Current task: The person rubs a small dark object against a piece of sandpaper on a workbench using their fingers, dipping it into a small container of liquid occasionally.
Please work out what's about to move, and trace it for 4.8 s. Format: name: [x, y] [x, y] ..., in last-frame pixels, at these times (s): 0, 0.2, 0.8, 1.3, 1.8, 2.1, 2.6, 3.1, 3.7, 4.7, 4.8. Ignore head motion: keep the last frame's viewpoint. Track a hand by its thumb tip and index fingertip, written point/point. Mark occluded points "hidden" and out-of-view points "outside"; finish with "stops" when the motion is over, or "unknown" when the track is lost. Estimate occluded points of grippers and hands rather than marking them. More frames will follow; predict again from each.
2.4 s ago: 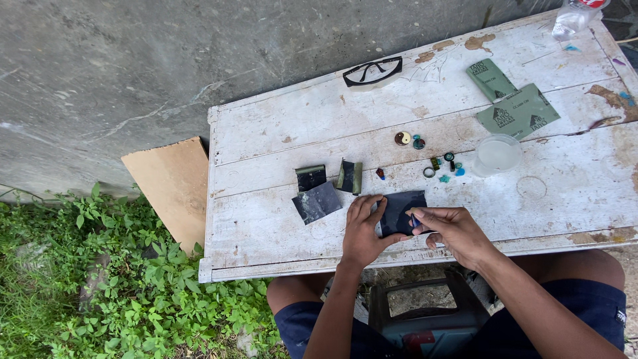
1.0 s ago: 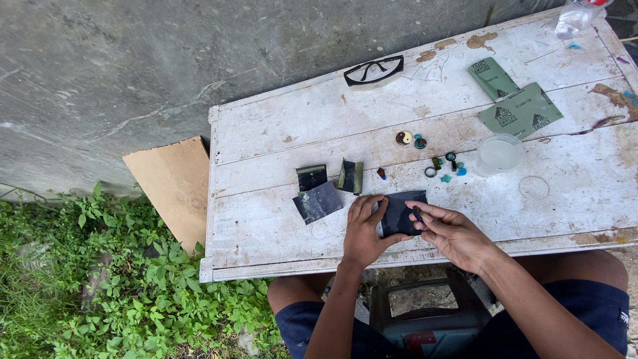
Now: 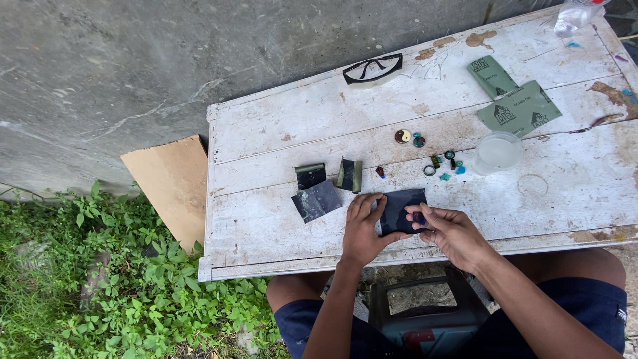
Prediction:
right hand: [424, 209]/[410, 206] [423, 209]/[409, 205] [417, 214]/[409, 205] [415, 218]/[407, 207] [411, 225]/[400, 216] [409, 224]/[405, 209] [410, 221]/[404, 212] [413, 213]/[407, 207] [414, 213]/[411, 210] [412, 225]/[404, 223] [417, 220]/[408, 217]

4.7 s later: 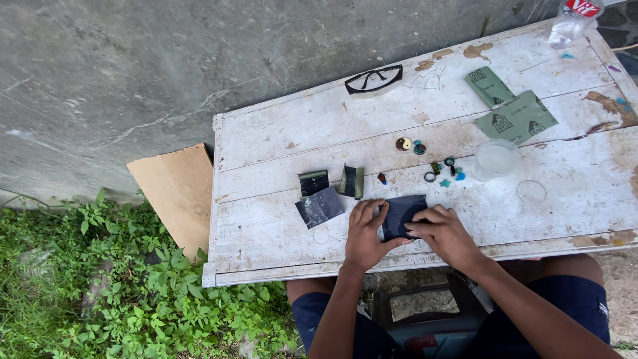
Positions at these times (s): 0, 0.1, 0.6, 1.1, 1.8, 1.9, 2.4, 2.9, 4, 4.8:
right hand: [413, 229]/[405, 227] [419, 224]/[409, 221] [415, 228]/[404, 228] [420, 215]/[414, 210] [422, 217]/[416, 212] [412, 225]/[405, 225] [422, 213]/[413, 209] [414, 231]/[402, 232] [421, 211]/[412, 208] [415, 230]/[400, 229]

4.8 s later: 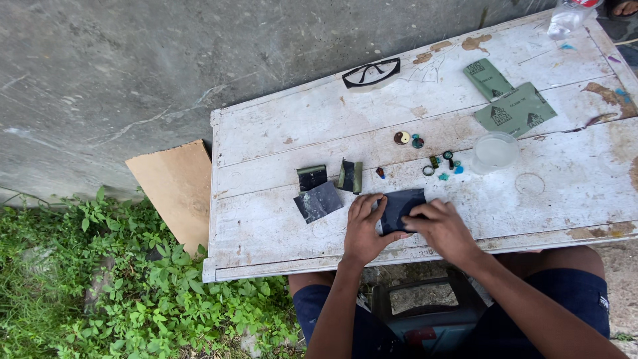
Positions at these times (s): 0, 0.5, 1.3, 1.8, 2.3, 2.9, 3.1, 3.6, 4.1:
right hand: [413, 224]/[398, 223] [419, 213]/[404, 214] [412, 214]/[403, 214] [415, 223]/[403, 224] [427, 212]/[413, 210] [426, 204]/[417, 199] [413, 222]/[405, 218] [420, 213]/[407, 208] [414, 221]/[401, 222]

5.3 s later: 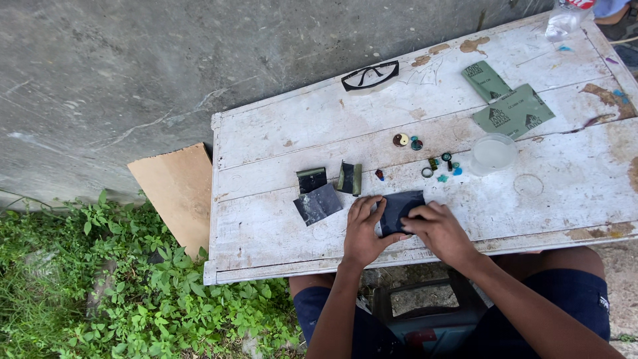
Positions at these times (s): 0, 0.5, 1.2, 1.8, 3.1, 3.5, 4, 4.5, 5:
left hand: [405, 233]/[385, 199] [405, 233]/[386, 199] [406, 233]/[386, 200] [395, 224]/[390, 201] [393, 219]/[390, 198] stops
right hand: [410, 225]/[397, 224] [421, 207]/[412, 202] [419, 213]/[411, 209] [419, 216]/[414, 215] [424, 202]/[414, 198] [419, 212]/[408, 209] [416, 221]/[405, 217] [419, 208]/[408, 209] [412, 217]/[403, 217]

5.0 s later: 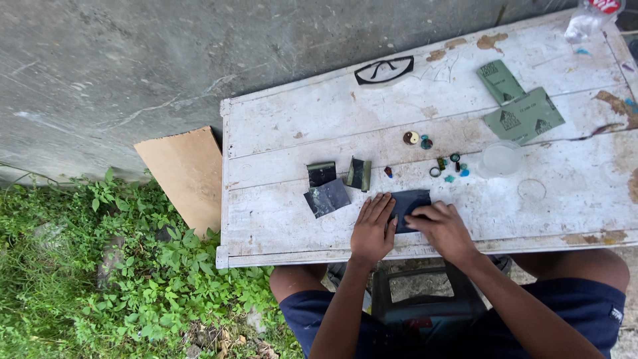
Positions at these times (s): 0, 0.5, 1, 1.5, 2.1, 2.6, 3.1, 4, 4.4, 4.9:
right hand: [416, 218]/[407, 217] [425, 210]/[415, 207] [415, 220]/[405, 216] [422, 216]/[412, 213] [431, 210]/[418, 204] [417, 225]/[407, 224] [427, 204]/[416, 205] [425, 209]/[414, 204] [427, 204]/[421, 200] [414, 221]/[403, 221]

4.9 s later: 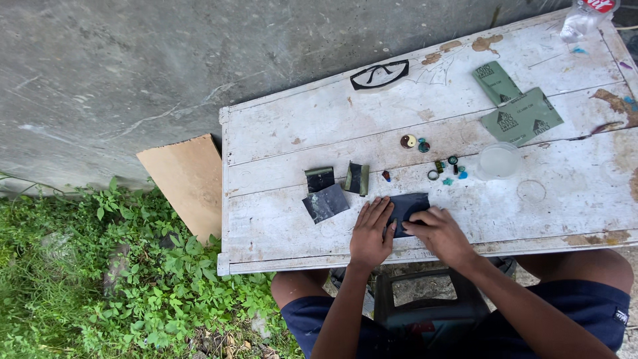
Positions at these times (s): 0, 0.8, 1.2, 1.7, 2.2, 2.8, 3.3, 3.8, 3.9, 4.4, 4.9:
right hand: [412, 226]/[401, 226] [420, 211]/[410, 208] [422, 210]/[411, 208] [419, 227]/[405, 225] [420, 225]/[412, 220] [423, 224]/[412, 223] [416, 220]/[405, 216] [414, 217]/[405, 215] [407, 229]/[395, 226] [418, 210]/[412, 204] [414, 225]/[403, 224]

